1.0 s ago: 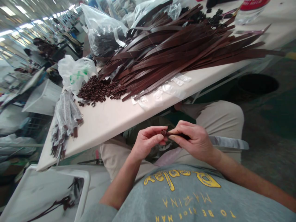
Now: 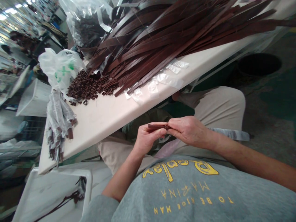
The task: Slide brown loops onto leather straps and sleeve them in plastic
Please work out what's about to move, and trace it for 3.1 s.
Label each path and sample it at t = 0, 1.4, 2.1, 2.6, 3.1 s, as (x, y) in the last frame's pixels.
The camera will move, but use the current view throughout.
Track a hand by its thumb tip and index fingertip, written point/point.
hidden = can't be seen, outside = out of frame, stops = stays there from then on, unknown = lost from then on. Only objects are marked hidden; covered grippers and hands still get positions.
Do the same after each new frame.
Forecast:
brown leather strap in plastic sleeve: (210, 131) (188, 134) (201, 125) (217, 115) (180, 137)
small brown loop: (166, 126) (173, 131) hidden hidden hidden
right hand: (166, 130)/(171, 133) (173, 130)/(176, 133) unknown

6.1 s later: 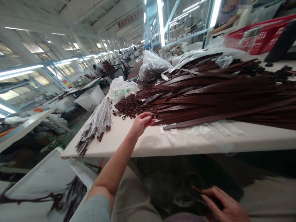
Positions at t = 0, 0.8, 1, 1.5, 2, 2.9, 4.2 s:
brown leather strap in plastic sleeve: hidden outside outside outside outside outside (218, 202)
small brown loop: (153, 117) (203, 169) (206, 174) (206, 182) (206, 186) (211, 191) (207, 195)
left hand: (153, 116)/(151, 115) (202, 166)/(201, 162) (208, 177)/(202, 172) (213, 185)/(198, 177) (214, 200)/(213, 181) (221, 203)/(225, 193) (210, 200)/(208, 192)

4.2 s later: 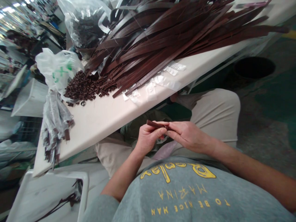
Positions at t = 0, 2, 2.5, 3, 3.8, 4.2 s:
brown leather strap in plastic sleeve: (173, 127) (192, 130) (166, 130) (164, 136) (130, 147) (120, 153)
left hand: (167, 130)/(167, 125) (159, 123)/(161, 123) (162, 129)/(166, 126) (109, 125)/(114, 122) (119, 152)/(130, 140) (105, 159)/(119, 140)

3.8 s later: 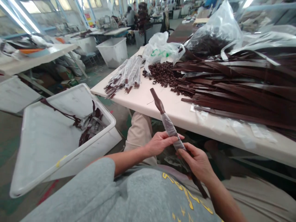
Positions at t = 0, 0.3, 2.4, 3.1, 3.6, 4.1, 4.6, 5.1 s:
brown leather strap in plastic sleeve: (178, 143) (171, 139) hidden hidden hidden hidden hidden hidden
brown leather strap: hidden hidden hidden hidden (293, 119) (268, 120) (274, 162) (259, 199)
left hand: (180, 139)/(183, 139) (168, 132)/(176, 131) (153, 113)/(153, 102) (181, 156)/(187, 154) (184, 160)/(189, 160) (183, 159)/(188, 158) (205, 159)/(208, 145) (190, 141)/(189, 138)
right hand: (177, 149)/(175, 148) (170, 144)/(169, 151) unknown

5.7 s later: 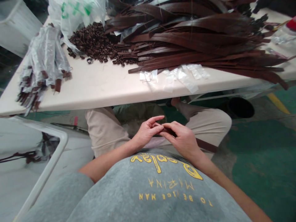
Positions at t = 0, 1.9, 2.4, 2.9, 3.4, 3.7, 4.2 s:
brown leather strap: (200, 143) hidden (176, 126) (218, 131) (211, 134) (206, 134) (210, 141)
small brown loop: hidden (132, 59) (129, 61) (148, 99) (158, 109) (153, 108) (154, 111)
left hand: (164, 127)/(163, 118) (131, 63)/(133, 63) (129, 55)/(128, 57) (147, 98)/(148, 96) (162, 113)/(162, 107) (154, 109)/(154, 106) (158, 115)/(157, 111)

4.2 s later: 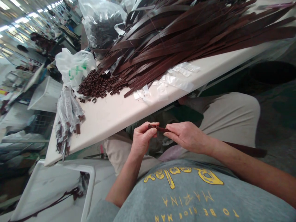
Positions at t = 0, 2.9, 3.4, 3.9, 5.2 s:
brown leather strap: (222, 144) hidden hidden (221, 139) (196, 142)
left hand: (158, 129)/(158, 125) (119, 119)/(104, 110) (113, 117)/(104, 111) (122, 99)/(124, 100) (168, 143)/(172, 142)

